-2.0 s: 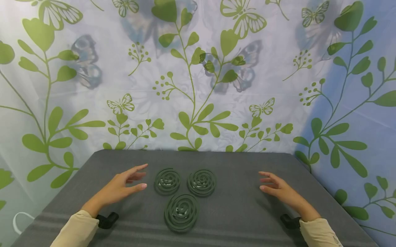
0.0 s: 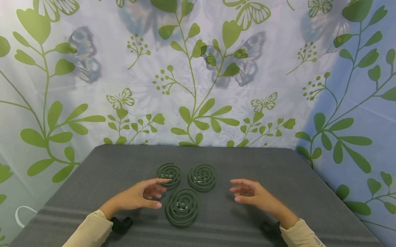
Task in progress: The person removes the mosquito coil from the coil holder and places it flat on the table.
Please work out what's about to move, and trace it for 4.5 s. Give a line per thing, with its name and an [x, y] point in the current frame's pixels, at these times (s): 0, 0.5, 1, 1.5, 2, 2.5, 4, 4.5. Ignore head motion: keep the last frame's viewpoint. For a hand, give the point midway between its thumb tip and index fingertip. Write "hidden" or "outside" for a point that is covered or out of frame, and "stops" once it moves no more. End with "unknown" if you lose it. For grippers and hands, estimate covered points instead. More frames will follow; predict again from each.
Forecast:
dark green spiral mosquito coil: [182, 207] [182, 207] [182, 207] [182, 207] [182, 207] [182, 205] [186, 196] [191, 193]
left hand: [167, 192] [168, 198] [167, 200] [170, 200] [172, 202] [172, 204] [177, 194] [181, 191]
right hand: [236, 190] [231, 193] [223, 195] [215, 197] [207, 198] [200, 200] [202, 193] [208, 189]

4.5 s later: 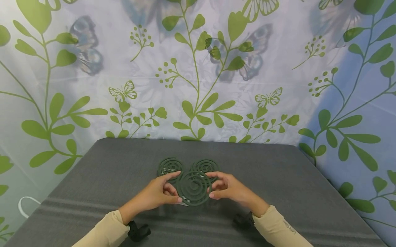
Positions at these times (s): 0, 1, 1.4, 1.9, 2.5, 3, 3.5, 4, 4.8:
dark green spiral mosquito coil: [194, 187] [209, 184] [216, 181] [225, 178] [236, 175] [242, 174] [244, 171] [243, 172] [241, 176]
left hand: [184, 186] [199, 182] [206, 180] [215, 177] [228, 174] [235, 174] [237, 172] [237, 173] [236, 177]
right hand: [210, 185] [225, 184] [230, 182] [239, 178] [249, 175] [253, 174] [257, 173] [258, 174] [257, 178]

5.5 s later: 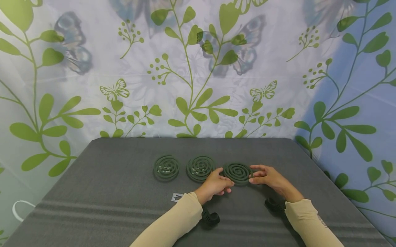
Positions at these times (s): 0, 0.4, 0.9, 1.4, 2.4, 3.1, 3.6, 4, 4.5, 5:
left hand: [231, 176] [231, 177] [231, 179] [231, 180] [240, 175] [232, 168] [216, 162] [204, 161] [196, 158] [192, 159]
right hand: [253, 175] [254, 175] [253, 176] [254, 176] [254, 172] [247, 166] [239, 166] [233, 165] [227, 164] [220, 163]

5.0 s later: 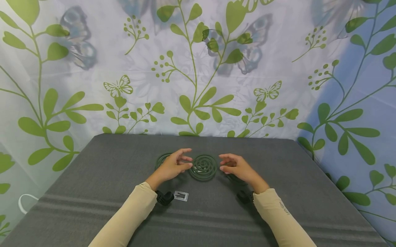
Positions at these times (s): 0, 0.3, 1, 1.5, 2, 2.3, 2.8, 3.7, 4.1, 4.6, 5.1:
dark green spiral mosquito coil: [202, 167] [202, 167] [202, 167] [202, 167] [202, 166] [202, 166] [203, 163] [204, 156] [206, 157] [213, 160] [222, 162]
left hand: [195, 158] [192, 159] [191, 165] [193, 167] [194, 167] [194, 166] [194, 164] [195, 156] [198, 157] [205, 159] [214, 163]
right hand: [223, 162] [219, 163] [217, 166] [217, 168] [217, 167] [217, 166] [217, 164] [219, 157] [221, 158] [228, 160] [237, 162]

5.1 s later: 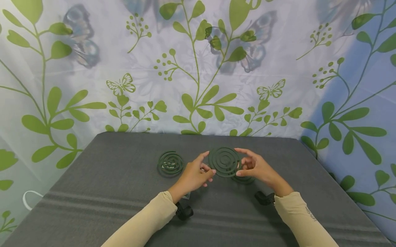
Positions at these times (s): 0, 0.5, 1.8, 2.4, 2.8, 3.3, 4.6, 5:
dark green spiral mosquito coil: [225, 161] [236, 165] [262, 167] [270, 168] [275, 170] stops
left hand: [216, 162] [227, 165] [253, 167] [260, 169] [264, 170] [267, 173] [269, 178] [270, 178]
right hand: [239, 161] [250, 164] [276, 167] [282, 169] [288, 171] [291, 173] stops

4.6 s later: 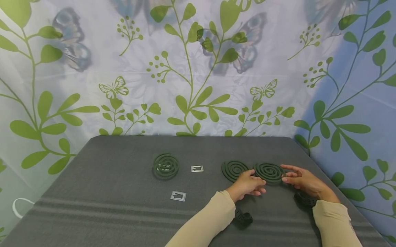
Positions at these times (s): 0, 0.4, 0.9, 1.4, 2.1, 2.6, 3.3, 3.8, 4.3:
left hand: [264, 177] [264, 177] [267, 178] [268, 171] [263, 161] [251, 157] [233, 156] [219, 154] [205, 155]
right hand: [285, 174] [284, 174] [287, 175] [285, 167] [275, 159] [266, 157] [253, 158] [245, 159] [235, 164]

